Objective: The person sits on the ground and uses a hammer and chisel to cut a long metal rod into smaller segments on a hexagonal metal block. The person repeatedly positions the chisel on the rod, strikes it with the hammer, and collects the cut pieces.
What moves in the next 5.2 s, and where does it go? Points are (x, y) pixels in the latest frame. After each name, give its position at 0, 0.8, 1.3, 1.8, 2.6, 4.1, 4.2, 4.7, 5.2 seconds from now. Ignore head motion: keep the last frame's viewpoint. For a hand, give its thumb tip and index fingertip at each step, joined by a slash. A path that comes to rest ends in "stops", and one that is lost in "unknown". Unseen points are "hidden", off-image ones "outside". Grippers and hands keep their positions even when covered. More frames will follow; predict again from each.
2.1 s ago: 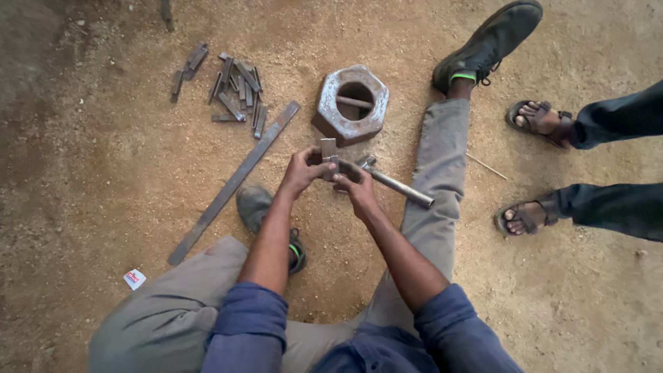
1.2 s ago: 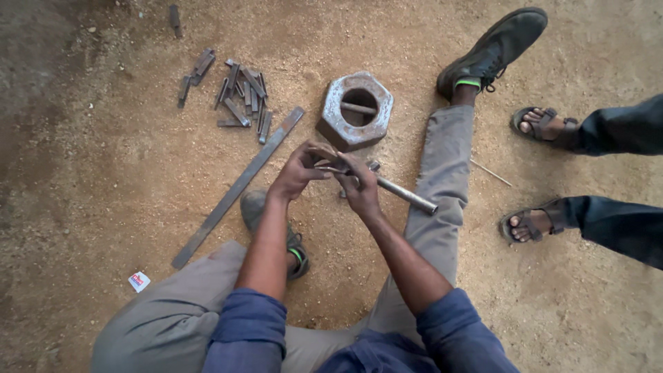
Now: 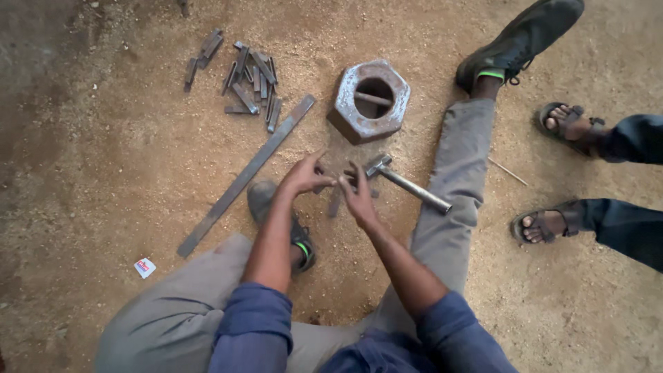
steel-handled hammer: (408, 185) (408, 185) (408, 185) (408, 185) (395, 172) (404, 178) (406, 176) (400, 158) (398, 159)
long flat metal bar: (247, 175) (247, 175) (247, 175) (247, 175) (243, 175) (275, 142) (267, 148) (258, 162) (254, 162)
short flat metal piece: (331, 174) (328, 145) (336, 136) (346, 107) (363, 104) stops
left hand: (332, 186)/(325, 150) (334, 147)/(320, 117) (333, 141)/(321, 128) (306, 145)/(299, 141) (267, 163)/(256, 150) (337, 131)/(315, 109) (333, 142)/(311, 124) (307, 148)/(292, 138) (304, 141)/(285, 132)
right hand: (340, 178)/(352, 162) (336, 167)/(338, 152) (348, 149)/(345, 144) (352, 114)/(348, 111) (415, 202)/(414, 185) (397, 177)/(393, 170) (397, 175)/(394, 168) (386, 152)/(393, 145) (388, 155)/(396, 144)

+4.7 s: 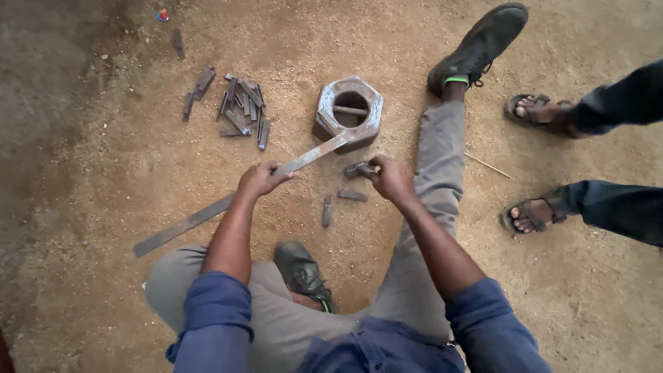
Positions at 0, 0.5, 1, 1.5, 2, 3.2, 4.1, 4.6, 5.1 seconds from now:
steel-handled hammer: (367, 171) (364, 172) (362, 170) (361, 168) (362, 170) (360, 180) (350, 153) (364, 162) (365, 163)
left hand: (292, 176)/(279, 169) (289, 169)/(272, 164) (291, 172)/(275, 166) (291, 168)/(276, 165) (290, 169)/(276, 165) (287, 166)/(275, 175) stops
right hand: (363, 170)/(369, 163) (365, 172)/(372, 162) (362, 171)/(372, 160) (362, 172)/(370, 161) (364, 172)/(370, 162) (367, 195)/(380, 181) (355, 184)/(364, 180) (364, 191)/(372, 189) (365, 195)/(370, 194)

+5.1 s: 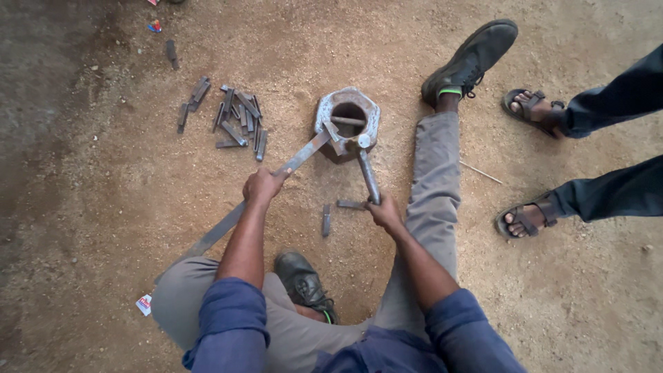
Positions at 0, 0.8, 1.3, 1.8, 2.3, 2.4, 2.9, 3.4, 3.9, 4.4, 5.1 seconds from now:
long flat metal bar: (245, 205) (255, 192) (256, 188) (256, 185) (259, 189) (258, 192) (254, 199) stops

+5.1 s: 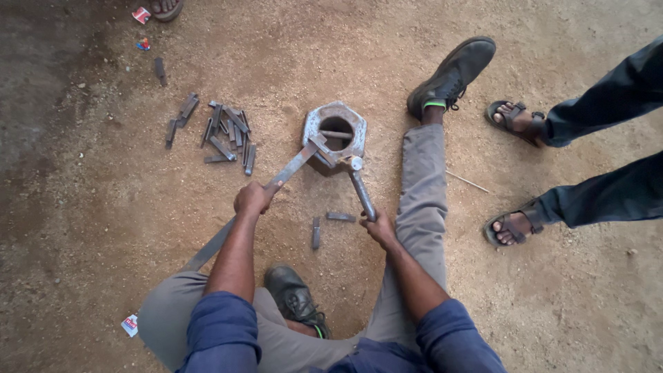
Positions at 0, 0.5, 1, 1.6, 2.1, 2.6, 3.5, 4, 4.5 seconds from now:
steel-handled hammer: (360, 191) (362, 190) (362, 189) (363, 189) (363, 189) (364, 188) (365, 190) (471, 131) (352, 172)
right hand: (360, 222)/(363, 215) (360, 221)/(364, 214) (360, 220)/(364, 214) (361, 220)/(365, 214) (362, 220)/(365, 214) (362, 219)/(366, 214) (362, 221)/(366, 221) (454, 156)/(428, 170) (345, 196)/(354, 206)

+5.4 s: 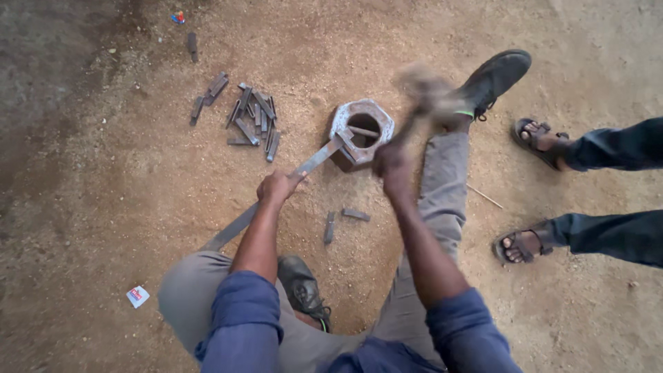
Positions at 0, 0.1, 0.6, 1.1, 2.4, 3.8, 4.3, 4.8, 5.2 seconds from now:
steel-handled hammer: (410, 122) (364, 152) (439, 106) (406, 155) (388, 176) (387, 177) (387, 177) (387, 177) (382, 181)
right hand: (391, 152)/(388, 160) (363, 177)/(369, 184) (400, 138)/(398, 149) (380, 181)/(387, 192) (380, 204)/(389, 210) (380, 206)/(387, 210) (379, 205)/(387, 209) (379, 206)/(387, 208) (377, 207)/(382, 208)

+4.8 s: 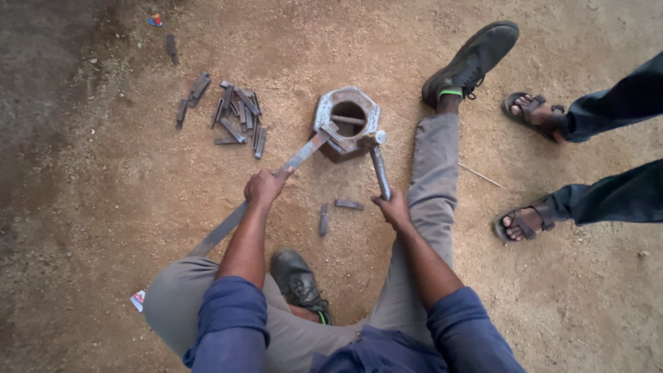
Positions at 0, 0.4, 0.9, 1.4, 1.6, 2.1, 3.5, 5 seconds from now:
steel-handled hammer: (378, 168) (374, 172) (375, 172) (380, 170) (384, 170) (380, 170) (375, 173) (371, 193)
right hand: (373, 198)/(381, 200) (371, 199)/(376, 200) (369, 201)/(375, 200) (369, 202)/(375, 200) (371, 203)/(376, 198) (371, 203)/(379, 197) (369, 207)/(379, 194) (421, 114)/(442, 86)

